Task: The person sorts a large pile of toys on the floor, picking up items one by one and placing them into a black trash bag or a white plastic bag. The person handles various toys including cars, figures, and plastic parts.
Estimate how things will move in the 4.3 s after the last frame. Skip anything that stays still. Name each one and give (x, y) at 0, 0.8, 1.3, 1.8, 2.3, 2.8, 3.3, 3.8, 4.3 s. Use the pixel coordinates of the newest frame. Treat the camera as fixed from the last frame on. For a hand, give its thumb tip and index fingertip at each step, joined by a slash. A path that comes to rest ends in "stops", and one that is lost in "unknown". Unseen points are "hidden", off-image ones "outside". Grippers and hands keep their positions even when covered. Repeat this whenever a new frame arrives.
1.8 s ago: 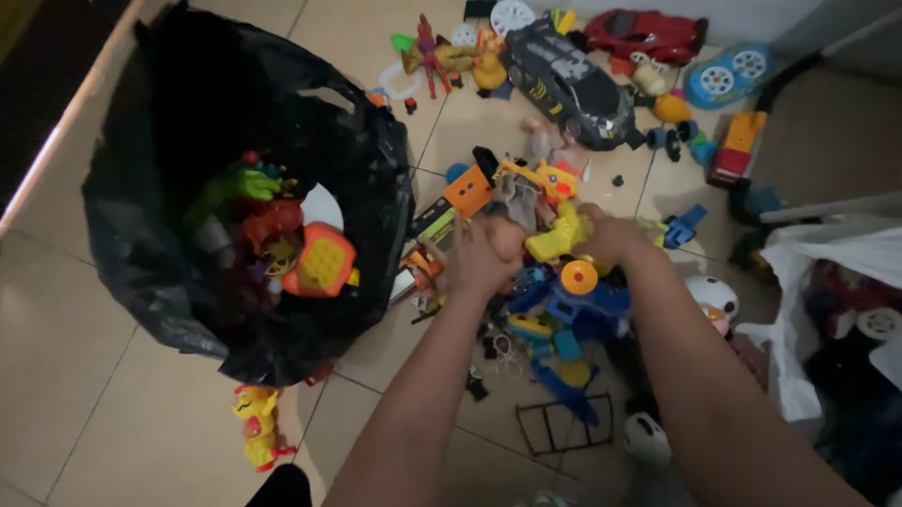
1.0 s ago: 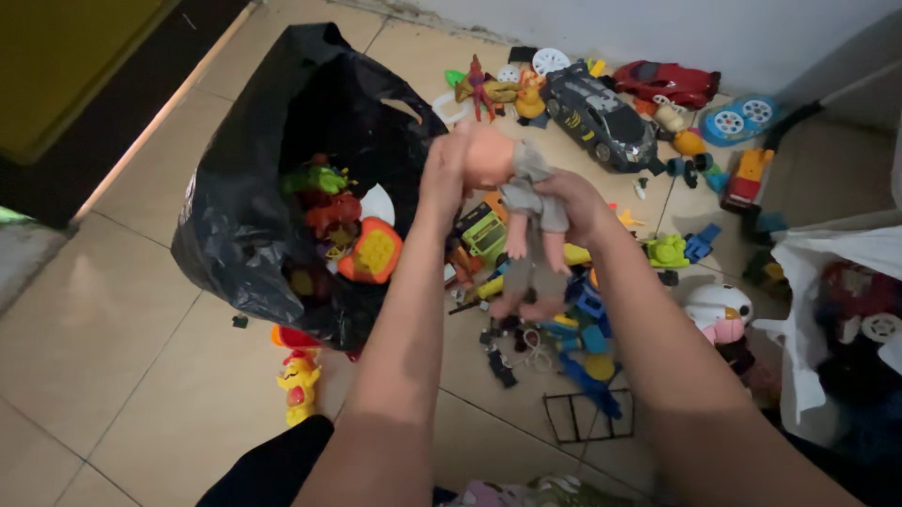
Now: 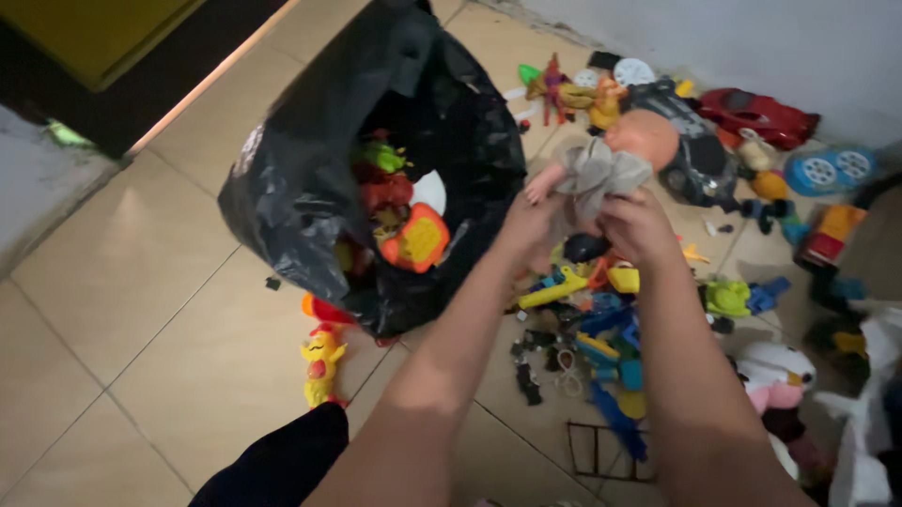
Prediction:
baby doll in gray clothes: (609, 169) (601, 185) (613, 185) (613, 179) (630, 164) (629, 163) (574, 194) (513, 211) (385, 144)
left hand: (567, 195)/(574, 179) (556, 219)/(555, 214) (598, 158)/(600, 127) (588, 167)/(613, 148) (615, 166)/(645, 157) (600, 173)/(577, 130) (543, 180)/(554, 183) (468, 161)/(508, 170) (491, 155)/(502, 151)
right hand: (605, 199)/(590, 177) (646, 164)/(612, 138) (674, 153)/(627, 123) (668, 156)/(626, 115) (667, 155)/(651, 113) (698, 126)/(663, 98) (606, 185)/(650, 96) (553, 193)/(577, 135) (560, 232)/(580, 206)

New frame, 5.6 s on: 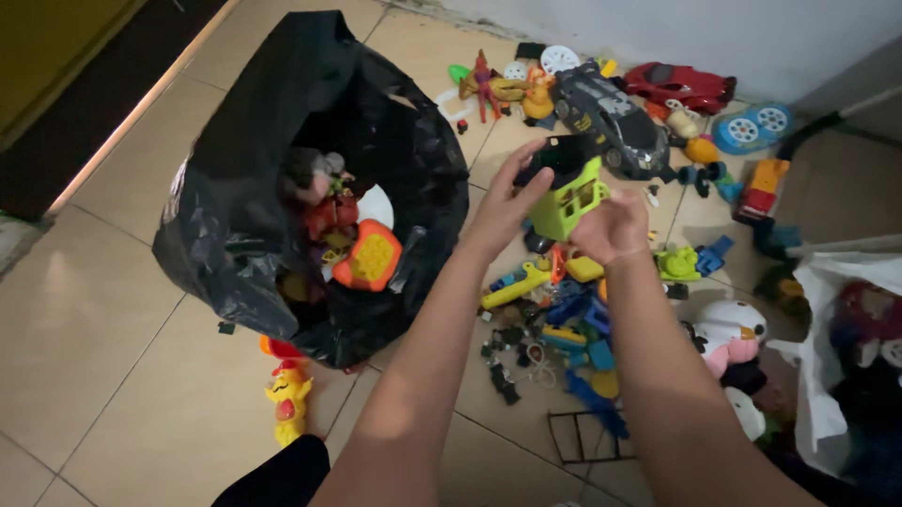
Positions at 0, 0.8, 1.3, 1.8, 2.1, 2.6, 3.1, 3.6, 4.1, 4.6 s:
green and black toy truck: (567, 190) outside outside hidden hidden hidden hidden hidden hidden hidden
yellow dolphin toy gun: (585, 268) (585, 268) (585, 268) (585, 268) (585, 268) (613, 253) (622, 213) (519, 187) (409, 244) (325, 216)
white plastic bag: (846, 352) outside outside (837, 377) stops
left hand: (546, 176)/(540, 148) (834, 331)/(853, 320) outside (843, 274)/(874, 243) (628, 230)/(626, 211) (579, 246)/(575, 233) (567, 193)/(577, 200) (485, 170)/(492, 174) (295, 159)/(259, 161) (420, 168)/(379, 147)
right hand: (619, 187)/(570, 155) outside outside (849, 287)/(837, 298) (645, 267)/(653, 251) (608, 270)/(617, 240) (677, 201)/(667, 189) (566, 178)/(556, 182) (436, 217)/(437, 207) (511, 220)/(505, 211)

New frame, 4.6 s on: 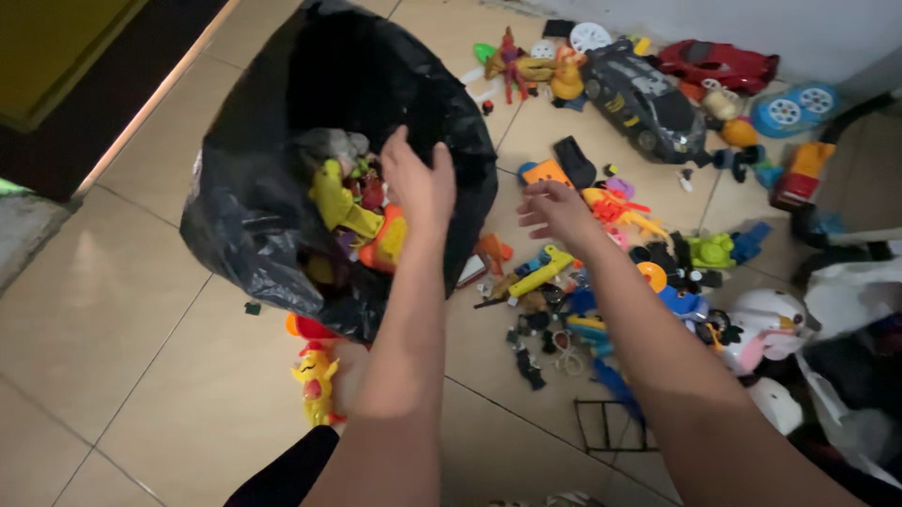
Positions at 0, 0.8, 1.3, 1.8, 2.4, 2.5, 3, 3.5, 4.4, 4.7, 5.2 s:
yellow tube toy with blue reel: (540, 273) (540, 273) (546, 255) (595, 141) (633, 125) (637, 130) (461, 143) (355, 105) stops
flat orange cartoon figure: hidden hidden hidden hidden hidden hidden hidden (582, 230) (653, 106) (640, 144) (677, 149)
left hand: (441, 147)/(399, 126) (560, 187)/(542, 135) (541, 290)/(529, 273) (562, 154)/(587, 173) (614, 168)/(607, 144) (612, 173)/(601, 140) (484, 173)/(462, 162) (453, 133)/(399, 114) (585, 127)/(588, 122) (610, 135)/(613, 136) (654, 166)/(655, 175)
right hand: (532, 200)/(526, 192) (707, 123)/(630, 117) (633, 185)/(609, 190) (686, 128)/(666, 128) (664, 123)/(638, 118) (651, 127)/(625, 125) (567, 161)/(564, 151) (570, 204)/(565, 205) (683, 128)/(659, 119) (678, 128)/(670, 145) (715, 110)/(709, 136)

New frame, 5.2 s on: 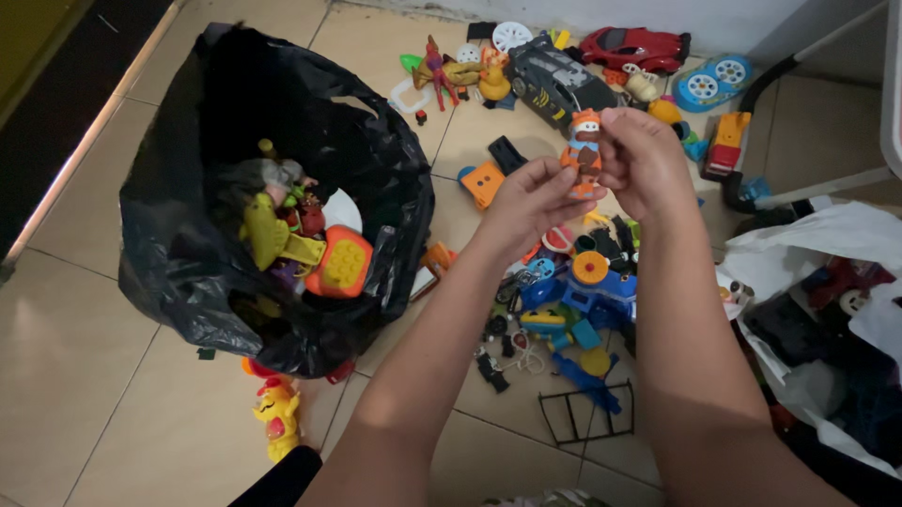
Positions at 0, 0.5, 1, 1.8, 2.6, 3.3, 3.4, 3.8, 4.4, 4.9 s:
flat orange cartoon figure: (585, 152) (576, 151) (562, 144) hidden hidden hidden hidden hidden hidden hidden
orange toy goggles: (555, 239) (555, 239) (555, 239) (555, 239) (523, 191) (537, 161) (533, 160) (512, 160) (375, 135) hidden
left hand: (566, 171)/(570, 179) (571, 183)/(561, 146) (572, 169)/(545, 128) (301, 160)/(274, 168) (496, 173)/(496, 168) (526, 173)/(532, 154) (527, 184)/(530, 154) (512, 172)/(505, 170) (374, 149)/(383, 151) (399, 177)/(397, 173)
right hand: (612, 112)/(611, 137) (601, 123)/(571, 112) (605, 116)/(566, 102) (500, 197)/(502, 181) (563, 163)/(567, 163) (601, 127)/(590, 134) (601, 127)/(591, 132) (580, 134)/(567, 136) (517, 150)/(505, 167) (481, 265)/(476, 245)

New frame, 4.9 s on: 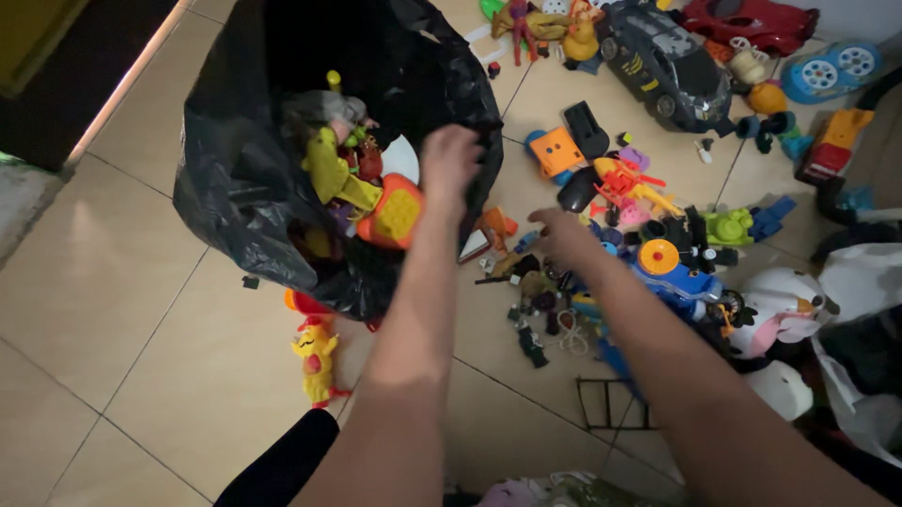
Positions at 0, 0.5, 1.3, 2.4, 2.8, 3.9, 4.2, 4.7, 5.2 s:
small blue toy figure: (527, 241) (583, 177) (626, 122) hidden hidden hidden hidden hidden hidden
flat orange figure with blue scarf: (505, 263) (505, 263) hidden (499, 251) (548, 205) (611, 120) (506, 98) (373, 150) (373, 150)
flat orange triangular toy piece: (495, 225) (495, 225) (495, 225) (495, 225) (495, 225) (495, 225) (495, 225) (499, 222) (564, 190)
left hand: (466, 137)/(463, 132) (536, 156)/(537, 156) (625, 147)/(616, 98) (506, 164)/(497, 149) (513, 168)/(507, 161) (595, 137)/(603, 117) (505, 118)/(504, 108) (454, 134)/(429, 114) (511, 154)/(507, 144)
right hand: (535, 242)/(532, 220) (588, 179)/(578, 166) (651, 123)/(649, 85) (500, 263)/(493, 246) (563, 210)/(560, 211) (635, 140)/(610, 131) (615, 135)/(594, 132) (520, 230)/(508, 214) (573, 204)/(568, 207)

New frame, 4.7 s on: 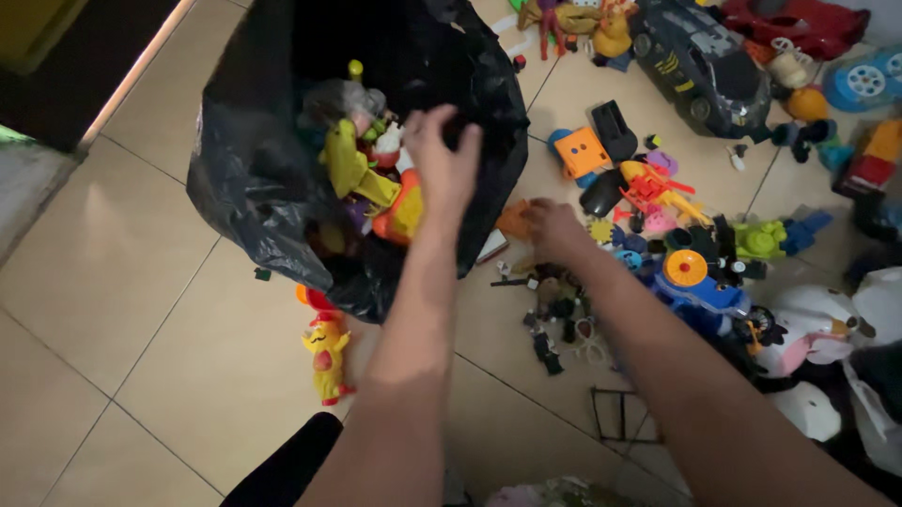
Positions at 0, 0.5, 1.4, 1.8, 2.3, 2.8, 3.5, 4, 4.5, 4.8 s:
flat orange triangular toy piece: (516, 221) (584, 191) (614, 135) (302, 99) hidden hidden hidden hidden hidden hidden
red and white toy bus: (492, 246) (492, 246) (492, 246) (492, 246) (533, 212) (586, 168) (654, 146) (901, 119) outside outside
left hand: (473, 130)/(449, 109) (531, 152)/(527, 142) (576, 134)/(581, 141) (364, 87)/(330, 83) (503, 221)/(500, 206) (571, 174)/(576, 169) (622, 137)/(630, 142) (765, 151)/(774, 143) outside outside
right hand: (535, 230)/(524, 213) (591, 204)/(586, 208) (667, 142)/(647, 140) (617, 155)/(607, 153) (595, 185)/(589, 190) (620, 163)/(608, 157) (672, 160)/(632, 144) (843, 152)/(868, 136) outside outside

